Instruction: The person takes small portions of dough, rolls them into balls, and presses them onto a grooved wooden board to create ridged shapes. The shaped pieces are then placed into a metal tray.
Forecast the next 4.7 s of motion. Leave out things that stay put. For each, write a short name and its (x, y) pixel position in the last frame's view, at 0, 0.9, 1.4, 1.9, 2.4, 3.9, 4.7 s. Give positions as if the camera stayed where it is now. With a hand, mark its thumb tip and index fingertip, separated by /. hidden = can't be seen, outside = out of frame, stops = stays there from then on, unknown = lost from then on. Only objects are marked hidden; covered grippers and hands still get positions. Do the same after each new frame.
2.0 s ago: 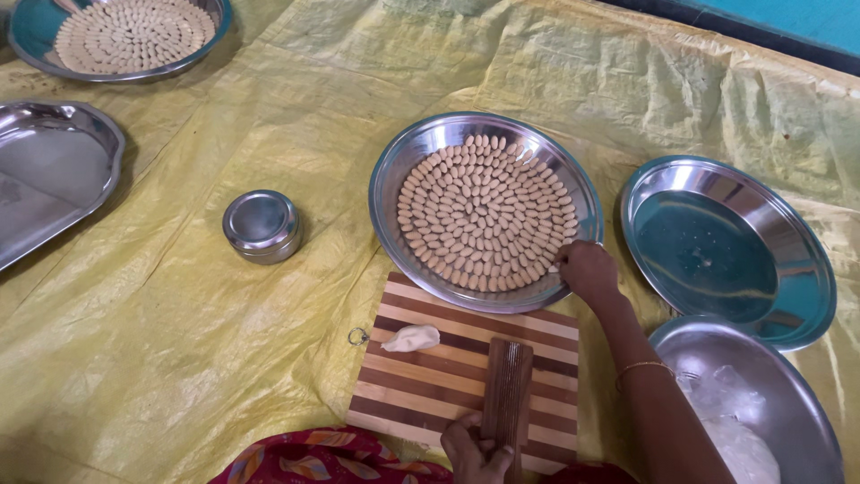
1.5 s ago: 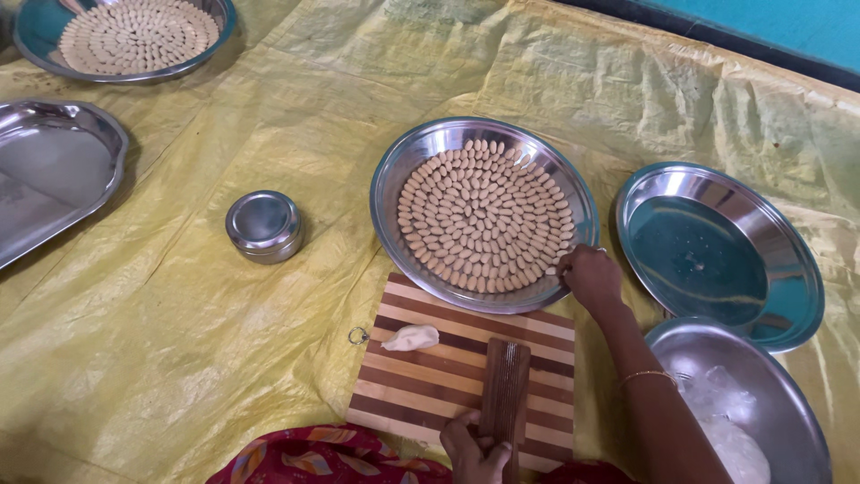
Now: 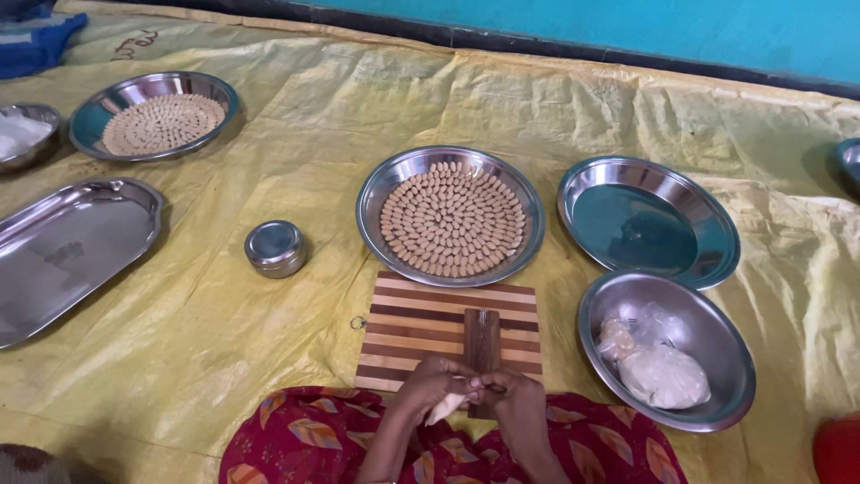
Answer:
elongated lump of dough: (447, 403) (450, 389) (413, 337) stops
small dough piece: hidden hidden (524, 351) (502, 353) (474, 357) hidden hidden
left hand: (475, 385)/(476, 382) (476, 376)/(477, 375) (432, 341)/(431, 340) (452, 336)/(439, 328) (464, 353)/(465, 331) (386, 335)/(443, 312) (373, 338)/(431, 312)
right hand: (477, 393)/(476, 381) (488, 374)/(482, 370) (525, 355)/(519, 345) (504, 360)/(501, 353) (478, 358)/(468, 337) (425, 426)/(412, 386) (429, 429)/(420, 383)

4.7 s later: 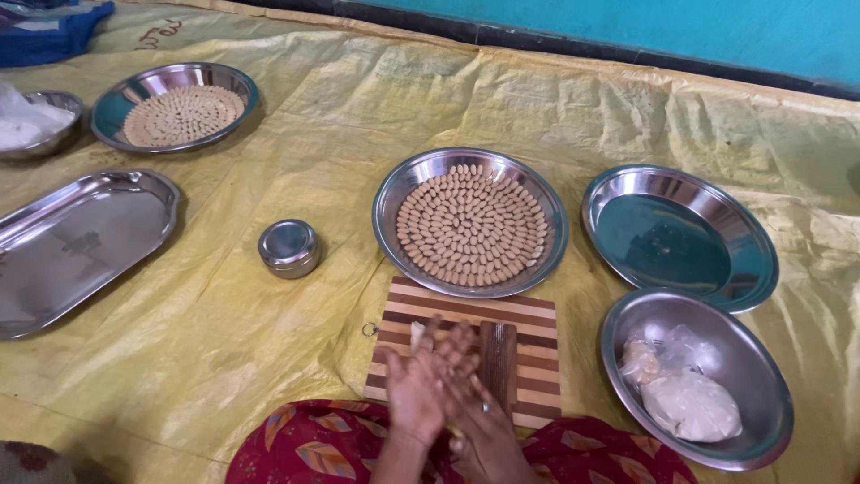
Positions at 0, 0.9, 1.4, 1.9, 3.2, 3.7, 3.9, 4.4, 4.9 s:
small dough piece: hidden (488, 384) (540, 365) (543, 361) (539, 362) (511, 355) (509, 357) (502, 361) (501, 340)
left hand: (382, 345)/(443, 321) (432, 342)/(464, 337) (500, 429)/(516, 388) (512, 422)/(520, 399) (503, 409)/(510, 371) (511, 426)/(518, 389) (512, 420)/(515, 383) (516, 413)/(514, 386) (516, 412)/(512, 385)
right hand: (436, 444)/(428, 394) (487, 387)/(483, 373) (537, 360)/(535, 358) (542, 360)/(535, 365) (537, 362)/(531, 355) (508, 358)/(512, 350) (505, 359)/(510, 353) (502, 369)/(509, 355) (508, 330)/(514, 323)

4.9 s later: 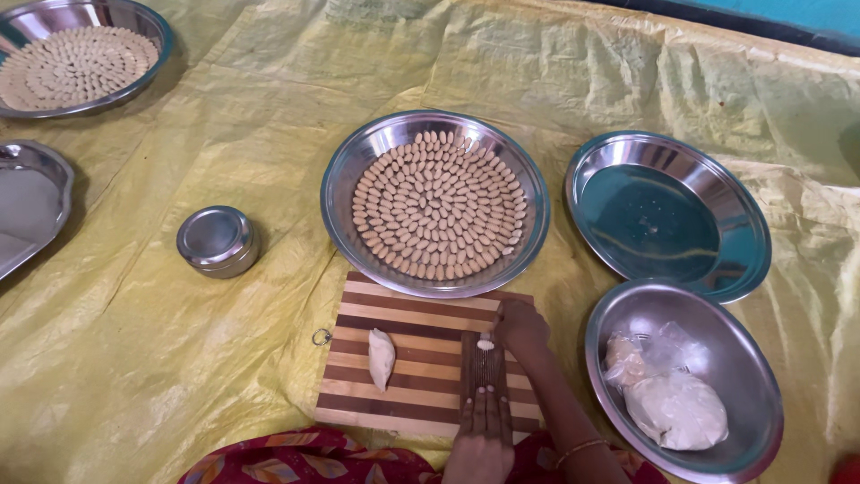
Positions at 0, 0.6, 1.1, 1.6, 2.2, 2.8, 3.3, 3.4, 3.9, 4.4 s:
elongated lump of dough: (380, 358) (380, 358) (380, 358) (380, 358) (380, 358) (380, 358) (387, 382) (384, 375) (475, 430) (472, 411)
grooved wooden paddle: (482, 376) (483, 376) (483, 374) (478, 373) (479, 372) (475, 373) (482, 390) (479, 391) (510, 443) (510, 443)
small dough piece: (485, 344) (483, 343) (482, 337) (511, 297) (505, 259) hidden hidden hidden hidden hidden
left hand: (501, 428)/(497, 398) (501, 428)/(497, 398) (500, 428)/(497, 398) (505, 430)/(496, 402) (511, 438)/(507, 413) (507, 433)/(507, 415) (506, 423)/(504, 408) (502, 413)/(499, 402) (495, 418)/(507, 412) (486, 411)/(489, 401)
right hand: (492, 333)/(499, 325) (487, 349)/(487, 338) (488, 341)/(483, 331) (517, 295)/(517, 290) (514, 255)/(507, 255) (484, 262)/(469, 257) (372, 364)/(377, 340) (390, 369)/(389, 359) (500, 429)/(495, 408) (506, 416)/(495, 400)

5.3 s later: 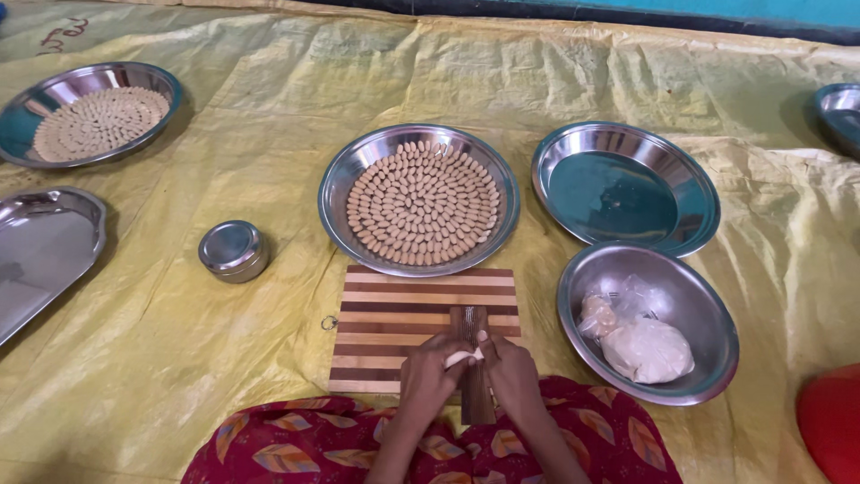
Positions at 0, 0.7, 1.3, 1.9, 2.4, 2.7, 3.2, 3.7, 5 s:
elongated lump of dough: (457, 359) (409, 325) (385, 333) (381, 324) stops
small dough piece: (478, 354) (520, 325) (503, 333) (473, 344) (427, 359) (422, 361) (413, 364) (404, 367) (417, 356)
left hand: (466, 360)/(469, 349) (418, 327)/(414, 321) (397, 344)/(370, 327) (408, 339)/(384, 324) (421, 322)/(437, 304) (359, 328)/(414, 301) (359, 331)/(422, 303) (355, 332)/(413, 298) (361, 320)/(422, 293)
right hand: (483, 337)/(481, 354) (519, 329)/(512, 314) (502, 337)/(502, 326) (485, 353)/(476, 337) (446, 359)/(435, 344) (415, 404)/(402, 367) (411, 394)/(400, 367) (407, 401)/(396, 370) (416, 385)/(411, 360)

